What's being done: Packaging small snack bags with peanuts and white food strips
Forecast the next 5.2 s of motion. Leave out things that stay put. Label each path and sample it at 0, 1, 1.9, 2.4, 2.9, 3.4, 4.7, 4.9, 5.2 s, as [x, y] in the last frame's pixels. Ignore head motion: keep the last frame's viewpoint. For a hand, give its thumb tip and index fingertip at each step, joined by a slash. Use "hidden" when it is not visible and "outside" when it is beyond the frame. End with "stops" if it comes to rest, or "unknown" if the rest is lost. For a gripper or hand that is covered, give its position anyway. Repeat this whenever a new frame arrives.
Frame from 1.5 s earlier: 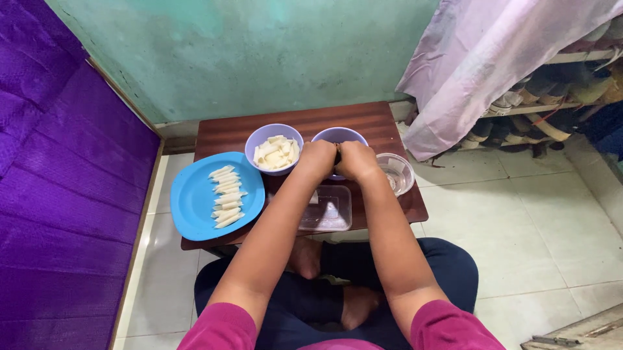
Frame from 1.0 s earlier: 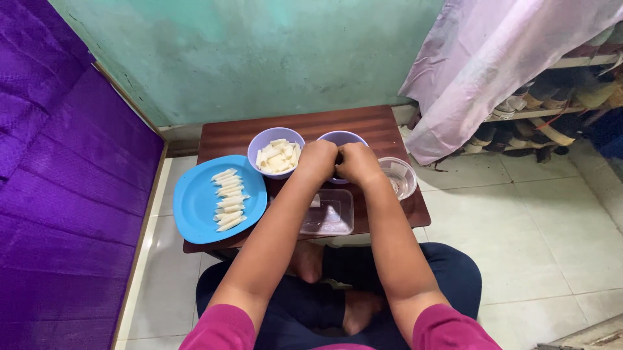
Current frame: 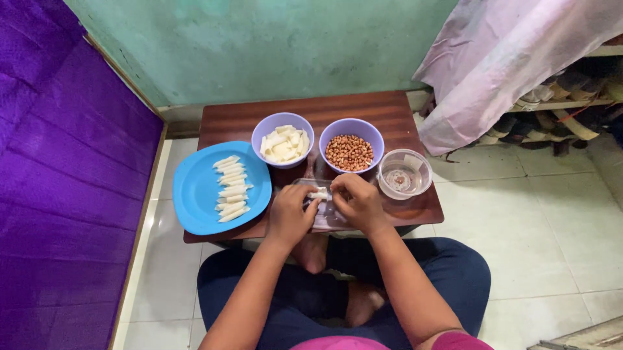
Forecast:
right hand: [333, 189]/[331, 189] [331, 197]/[330, 193] [330, 200]/[328, 198] [329, 202]/[327, 200] [330, 204]/[327, 201] [326, 207]/[323, 203] [325, 203]/[319, 191] stops

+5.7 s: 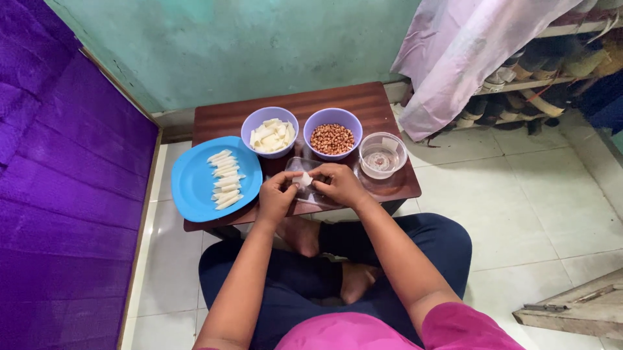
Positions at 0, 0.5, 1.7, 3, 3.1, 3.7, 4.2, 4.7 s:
left hand: [299, 184]/[303, 171] [294, 184]/[297, 173] [298, 176]/[305, 163] [300, 172]/[296, 156] stops
right hand: [312, 184]/[308, 175] [313, 180]/[307, 169] [314, 176]/[311, 176] [301, 169]/[300, 166] stops

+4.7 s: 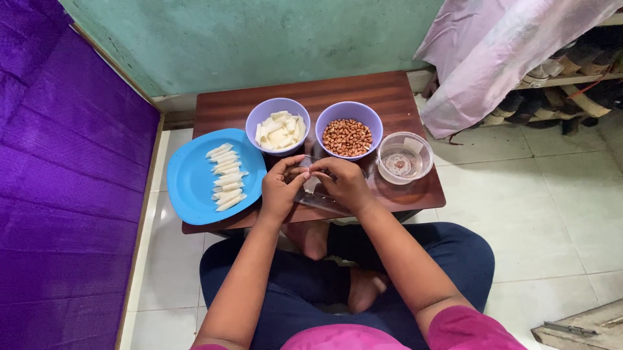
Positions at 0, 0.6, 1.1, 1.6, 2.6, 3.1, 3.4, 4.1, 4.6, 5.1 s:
left hand: [309, 174]/[303, 155] [308, 174]/[303, 155] [309, 174]/[305, 156] [308, 173]/[305, 158] [309, 176]/[306, 158] [311, 173]/[307, 159] [312, 174]/[308, 160] [313, 174]/[309, 164] [312, 176]/[307, 169] [310, 177]/[306, 170]
right hand: [312, 172]/[310, 168] [312, 171]/[311, 169] [313, 172]/[312, 169] [311, 173]/[308, 165] [312, 174]/[310, 168] [311, 175]/[308, 170] [312, 176]/[309, 170] [312, 175]/[308, 159] [314, 177]/[306, 155] [315, 177]/[306, 153]

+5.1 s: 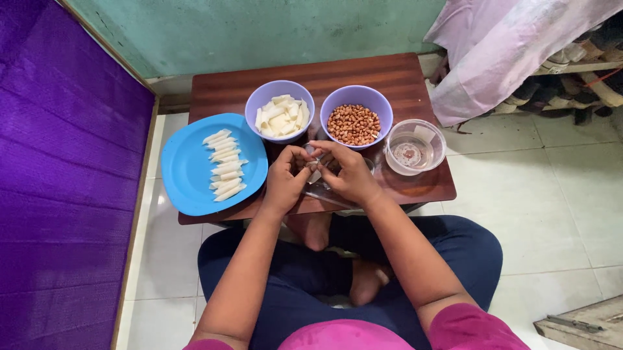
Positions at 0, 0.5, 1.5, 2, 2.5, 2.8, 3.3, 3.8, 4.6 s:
right hand: [319, 166]/[311, 141] [319, 166]/[311, 144] [313, 165]/[311, 163] [313, 163]/[313, 162] [316, 159]/[315, 157] [317, 158]/[315, 155] [316, 159]/[314, 154] [315, 161]/[313, 155] [315, 164]/[309, 158]

